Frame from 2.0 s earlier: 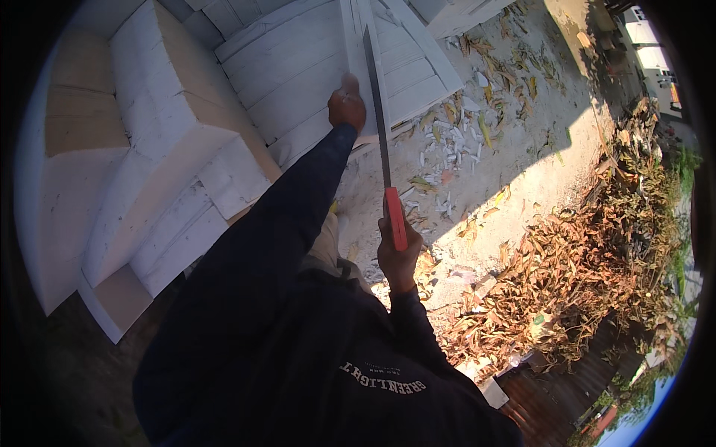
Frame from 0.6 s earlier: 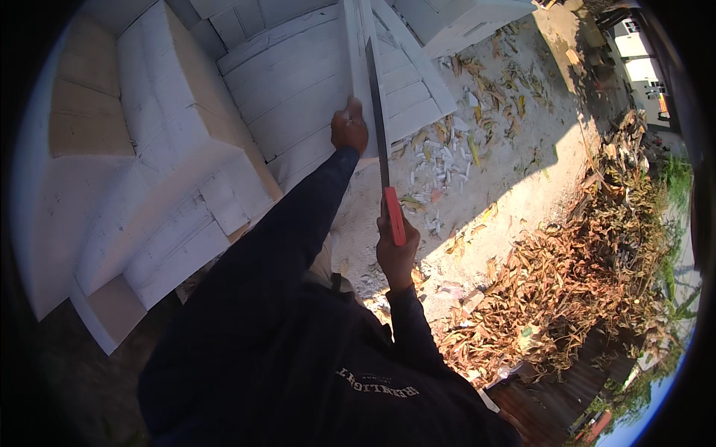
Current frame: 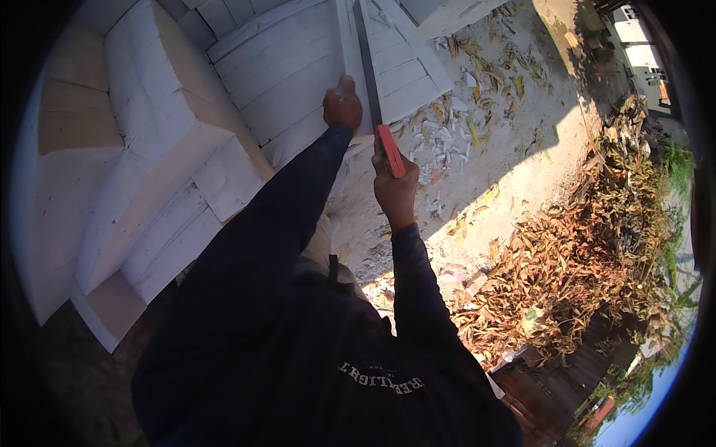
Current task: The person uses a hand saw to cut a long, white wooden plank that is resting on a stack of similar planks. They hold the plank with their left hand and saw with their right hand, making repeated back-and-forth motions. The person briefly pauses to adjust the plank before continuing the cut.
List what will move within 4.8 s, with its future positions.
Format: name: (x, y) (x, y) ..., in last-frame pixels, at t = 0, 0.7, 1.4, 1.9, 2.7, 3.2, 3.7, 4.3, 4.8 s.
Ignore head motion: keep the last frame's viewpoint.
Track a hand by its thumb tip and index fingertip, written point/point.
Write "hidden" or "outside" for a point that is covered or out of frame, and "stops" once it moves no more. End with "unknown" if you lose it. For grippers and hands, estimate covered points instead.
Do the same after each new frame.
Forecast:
hand saw with red handle: (374, 92) (376, 135) (373, 128) (375, 158) (373, 142) (377, 166) (379, 168) (375, 127) (376, 129)
right hand: (374, 163)/(382, 143) (380, 203)/(385, 185) (379, 203)/(385, 181) (381, 233)/(389, 210) (380, 212)/(386, 195) (382, 238)/(389, 219) (382, 242)/(388, 220) (378, 202)/(382, 189) (381, 207)/(384, 191)

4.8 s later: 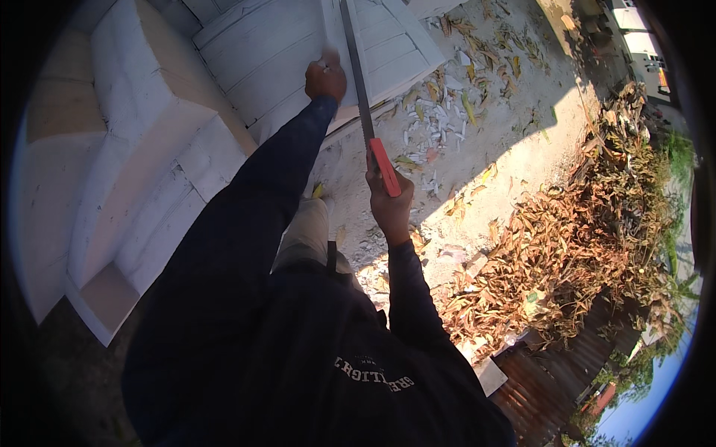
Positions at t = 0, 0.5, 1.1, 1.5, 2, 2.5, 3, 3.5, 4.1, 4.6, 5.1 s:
hand saw with red handle: (362, 98) (359, 82) (365, 145) (363, 152) (368, 149) (366, 136) (388, 208) (366, 135) (352, 119) (350, 88) (348, 100)
long white plank: (340, 47) (339, 41) (337, 41) (340, 80) (338, 57) (337, 56) (339, 49) (335, 44) (339, 39) (339, 40) (335, 33)
right hand: (371, 179)/(374, 163) (366, 168)/(369, 160) (372, 215)/(376, 195) (373, 220)/(375, 203) (374, 225)/(377, 209) (376, 221)/(381, 202) (399, 296)/(400, 288) (368, 221)/(374, 207) (355, 203)/(369, 183) (355, 160)/(361, 172) (354, 169)/(358, 176)

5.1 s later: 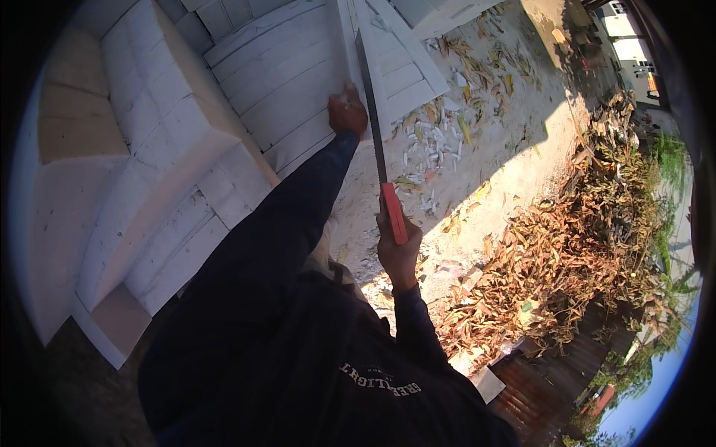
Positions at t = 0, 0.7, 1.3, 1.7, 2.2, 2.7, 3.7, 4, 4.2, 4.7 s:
hand saw with red handle: (377, 139) (374, 109) (381, 152) (381, 155) (380, 131) (381, 125) (379, 167) (378, 128) (384, 183) (380, 172)
long white plank: (358, 65) (364, 72) (361, 75) (360, 68) (362, 67) (367, 75) (358, 71) (362, 74) (364, 77) (360, 79)
right hand: (381, 203)/(383, 209) (376, 186)/(383, 170) (380, 218)/(389, 197) (380, 219)/(390, 197) (383, 212)/(390, 189) (382, 203)/(390, 183) (380, 246)/(392, 224) (377, 211)/(384, 192) (383, 253)/(394, 232) (380, 248)/(389, 226)

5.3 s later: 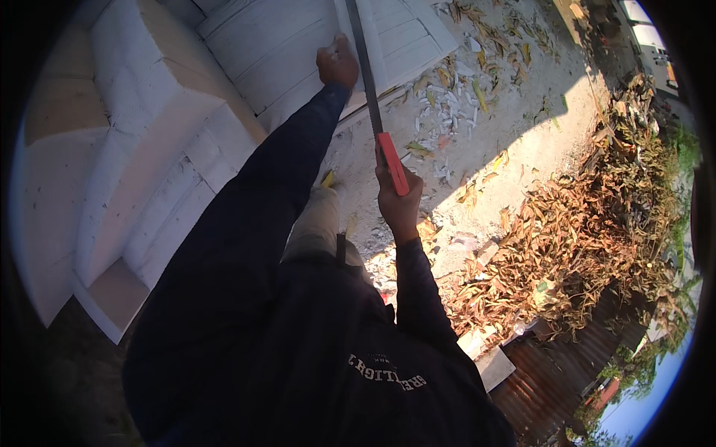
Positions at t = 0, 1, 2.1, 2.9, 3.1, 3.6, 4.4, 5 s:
hand saw with red handle: (370, 94) (370, 123) (367, 95) (363, 93) (366, 101) (370, 118) (375, 116) (401, 140)
long white plank: (356, 40) (352, 39) (349, 31) (343, 19) stops
right hand: (376, 172)/(383, 155) (375, 209)/(384, 185) (372, 178)/(380, 158) (369, 184)/(379, 168) (365, 189)/(384, 163) (383, 210)/(390, 222) (410, 205)/(415, 205) (404, 249)/(415, 225)

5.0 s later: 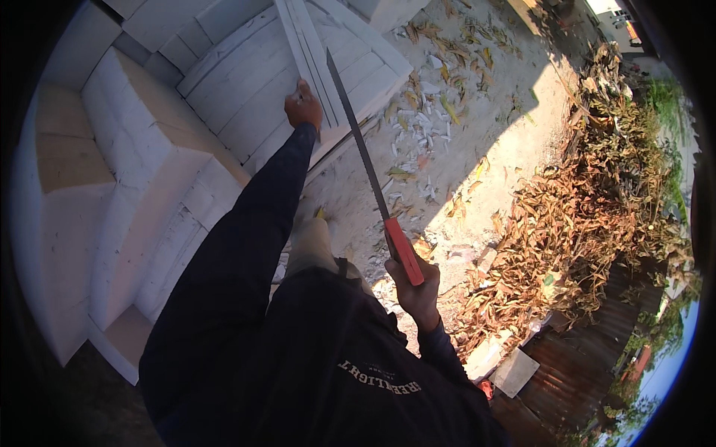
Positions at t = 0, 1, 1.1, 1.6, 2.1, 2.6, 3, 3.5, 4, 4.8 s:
hand saw with red handle: (369, 168) (367, 191) (364, 192) (363, 214) (367, 192) (358, 193) (400, 208) (429, 232) (405, 187) (364, 172)
long white plank: (310, 63) (312, 70) (310, 70) (312, 71) (315, 60) (301, 63) (303, 57) (307, 63) (317, 52) (305, 46)
left hand: (304, 81)/(307, 91) (305, 78)/(305, 90) (301, 79)/(303, 90) (300, 81)/(301, 91) (312, 73)/(307, 76) (299, 77)/(297, 79) (306, 71)/(291, 71) (316, 104)/(304, 71) (326, 112)/(325, 98) (323, 116)/(319, 119)
right hand: (388, 264)/(395, 241) (391, 273)/(393, 265) (386, 271)/(388, 265) (371, 281)/(384, 250) (383, 274)/(386, 264) (376, 282)/(381, 261) (390, 297)/(408, 265) (376, 287)/(410, 268) (377, 277)/(396, 258) (388, 257)/(390, 245)

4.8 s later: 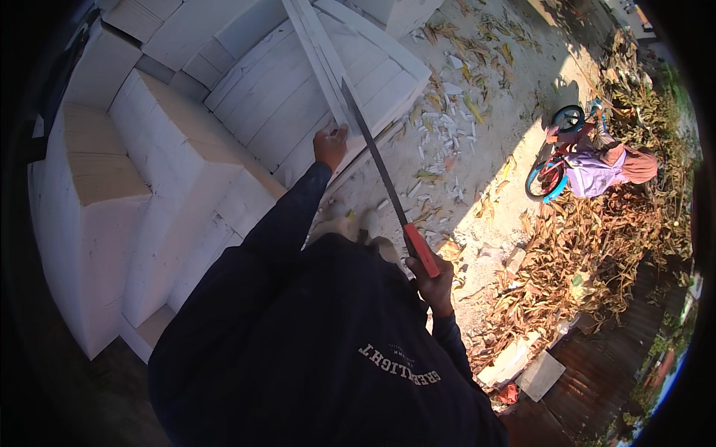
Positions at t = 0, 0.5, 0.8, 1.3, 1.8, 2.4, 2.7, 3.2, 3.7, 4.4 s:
hand saw with red handle: (386, 179) (386, 181) (380, 187) (387, 176) (386, 167) (385, 167) (380, 171) (376, 158) (369, 164) (380, 156)
right hand: (410, 259)/(412, 248) (405, 252)/(407, 237) (400, 258)/(408, 224) (415, 254)/(425, 260) (413, 246)/(417, 242) (410, 244)/(416, 243) (402, 247)/(409, 243) (402, 232)/(408, 231) (394, 235)/(398, 199) (407, 232)/(412, 217)

